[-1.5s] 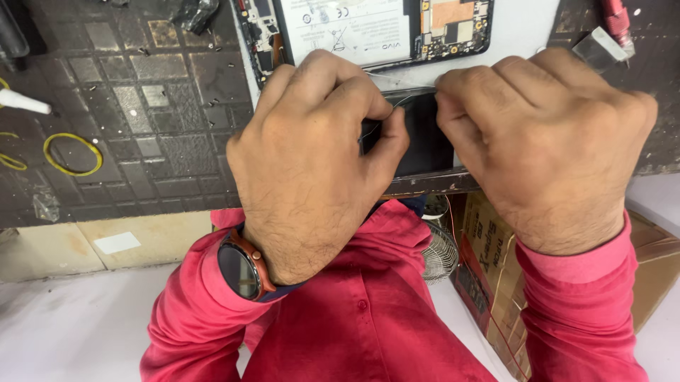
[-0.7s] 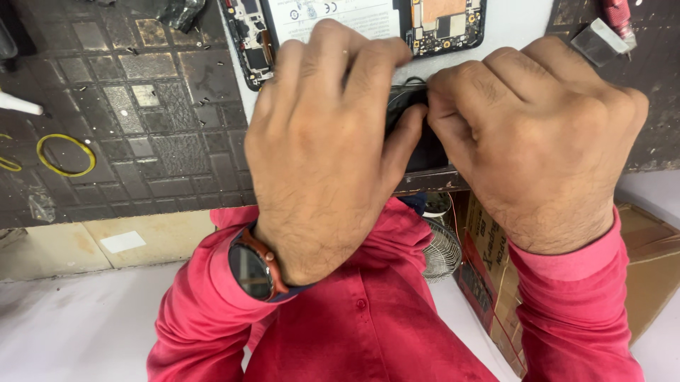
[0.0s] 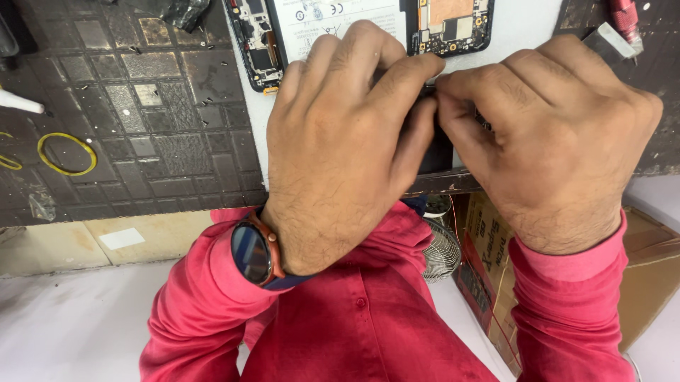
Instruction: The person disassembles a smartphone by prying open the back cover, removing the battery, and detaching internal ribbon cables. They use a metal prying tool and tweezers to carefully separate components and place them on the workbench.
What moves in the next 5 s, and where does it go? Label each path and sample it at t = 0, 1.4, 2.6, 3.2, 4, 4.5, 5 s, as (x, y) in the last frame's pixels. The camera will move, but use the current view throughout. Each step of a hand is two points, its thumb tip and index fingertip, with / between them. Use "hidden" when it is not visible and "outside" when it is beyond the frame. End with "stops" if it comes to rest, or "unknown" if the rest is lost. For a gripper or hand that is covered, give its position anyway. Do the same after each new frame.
left hand: (423, 102)/(431, 57) (384, 116)/(373, 67) (371, 102)/(374, 76) (390, 102)/(408, 79) (371, 112)/(378, 105) (395, 100)/(419, 63) (392, 104)/(397, 77)
right hand: (470, 96)/(477, 101) (473, 100)/(467, 99) (451, 99)/(473, 105) (443, 93)/(471, 109) (435, 89)/(468, 105) stops

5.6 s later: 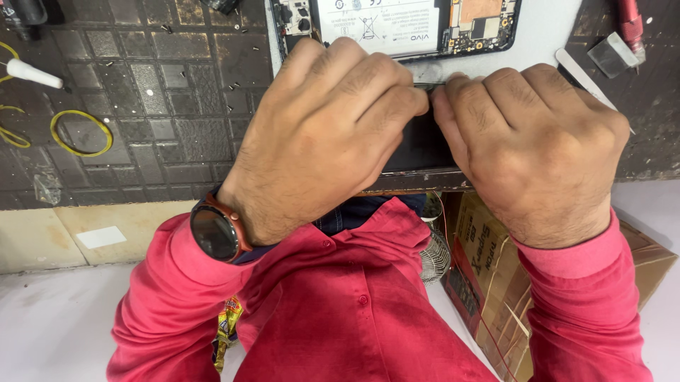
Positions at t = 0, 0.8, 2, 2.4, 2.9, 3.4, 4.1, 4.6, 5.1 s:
left hand: (395, 112)/(404, 98) (407, 94)/(406, 74) (399, 120)/(417, 94) (393, 109)/(395, 106) (395, 113)/(397, 101) (386, 117)/(406, 98) (383, 110)/(401, 84) (385, 117)/(395, 101) (378, 109)/(386, 95)
right hand: (452, 85)/(473, 94) (450, 84)/(471, 93) (455, 86)/(473, 92) (452, 86)/(474, 95) (450, 81)/(473, 93) (454, 90)/(473, 93) (438, 83)/(471, 93) (440, 83)/(473, 100) (441, 96)/(473, 99)

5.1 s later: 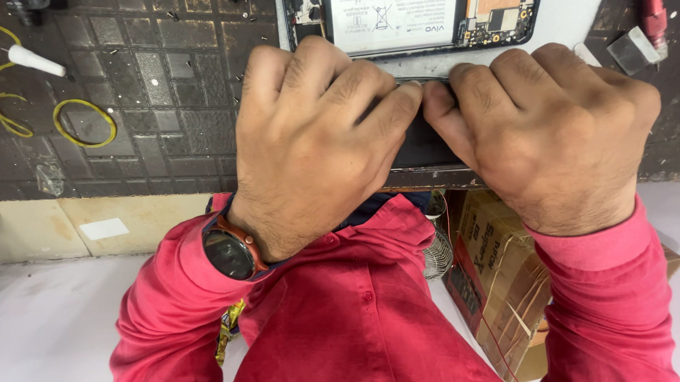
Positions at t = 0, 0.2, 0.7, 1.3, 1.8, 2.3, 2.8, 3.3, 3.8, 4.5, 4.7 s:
left hand: (390, 105)/(399, 91) (386, 109)/(396, 84) (369, 103)/(386, 72) (372, 98)/(391, 67) (367, 98)/(369, 81) (388, 89)/(402, 51) (421, 100)/(415, 59) (402, 107)/(417, 65) (399, 104)/(405, 80) (389, 108)/(406, 95) (387, 110)/(403, 98)
right hand: (455, 92)/(489, 96) (456, 93)/(488, 97) (447, 90)/(495, 102) (441, 83)/(489, 102) (431, 82)/(488, 105) (429, 79)/(484, 102) (436, 85)/(482, 105) (428, 82)/(482, 105) (429, 79)/(486, 108) (436, 88)/(482, 108) (433, 83)/(485, 106)

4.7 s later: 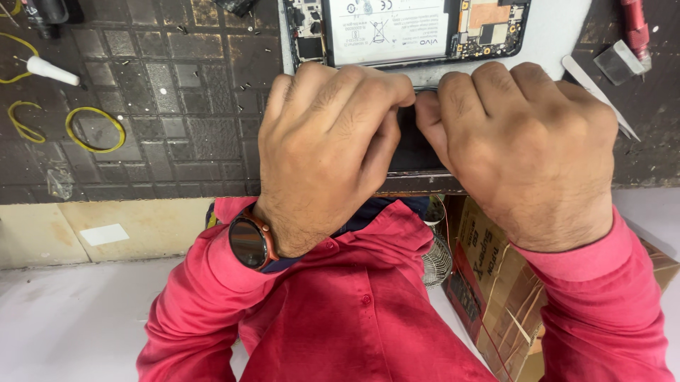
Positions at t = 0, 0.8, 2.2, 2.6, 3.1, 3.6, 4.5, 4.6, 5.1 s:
left hand: (383, 111)/(397, 100) (384, 107)/(386, 102) (391, 100)/(392, 81) (394, 98)/(392, 81) (396, 100)/(396, 73) (375, 102)/(384, 81) (374, 129)/(389, 113) (372, 132)/(387, 116) (353, 117)/(359, 109)
right hand: (427, 86)/(477, 109) (410, 89)/(471, 100) (419, 84)/(465, 99) (443, 85)/(474, 102) (441, 108)/(449, 79) (414, 96)/(424, 83) outside outside outside

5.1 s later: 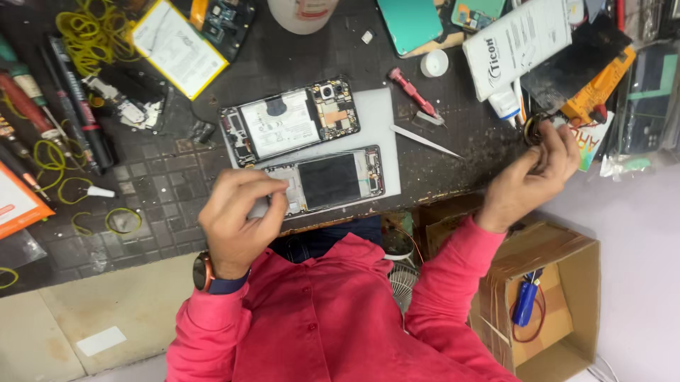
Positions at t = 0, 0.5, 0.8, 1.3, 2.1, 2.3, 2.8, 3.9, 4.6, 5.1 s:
opened smartphone with white battery: (290, 122) (290, 122) (290, 122) (287, 134) (294, 125) (266, 113) (238, 179) (253, 162) stops
phone frame with black centre panel: (322, 181) (322, 181) (322, 181) (325, 196) (401, 167) (387, 161) (333, 154) (292, 171) stops
left hand: (278, 189)/(277, 185) (241, 182)/(233, 183) (230, 192)/(220, 194) (278, 167)/(240, 118) (279, 172)/(266, 104) (266, 169)/(214, 94) (247, 216)/(230, 155) (177, 158)/(252, 135) (183, 163)/(253, 144) (177, 163)/(254, 142)
right hand: (534, 156)/(549, 130) (359, 222)/(383, 160) (338, 225)/(350, 159) (342, 222)/(345, 165) (389, 201)/(431, 166) (374, 193)/(423, 166) (327, 188)/(375, 153) (299, 212)/(319, 183) (234, 222)/(234, 191) (231, 221)/(229, 204)

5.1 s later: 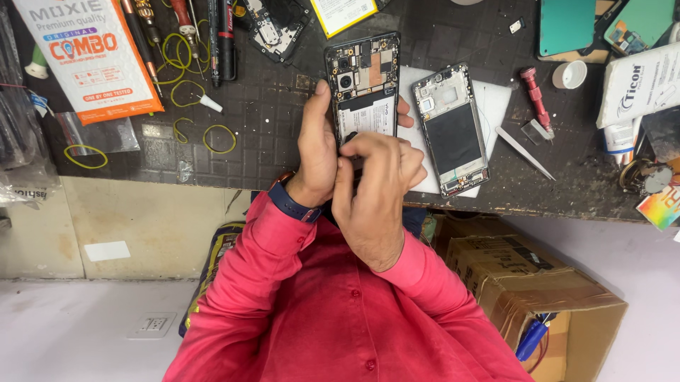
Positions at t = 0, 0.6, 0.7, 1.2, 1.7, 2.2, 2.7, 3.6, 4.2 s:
opened smartphone with white battery: (364, 106) (363, 106) (362, 107) (349, 105) stops
left hand: (316, 80)/(394, 87) (314, 93)/(390, 92) (310, 94)/(388, 93) (290, 92)/(374, 78) (335, 142)/(370, 70) (330, 143)/(369, 82) (331, 145)/(370, 84) (336, 148)/(375, 90) (330, 148)/(367, 81)
right hand: (341, 159)/(350, 141) (347, 156)/(353, 149) (348, 158)/(351, 152) (338, 177)/(349, 153) (368, 176)/(369, 145) (358, 156)/(354, 134) (352, 160)/(350, 144) (348, 158)/(351, 146) (346, 174)/(355, 148)

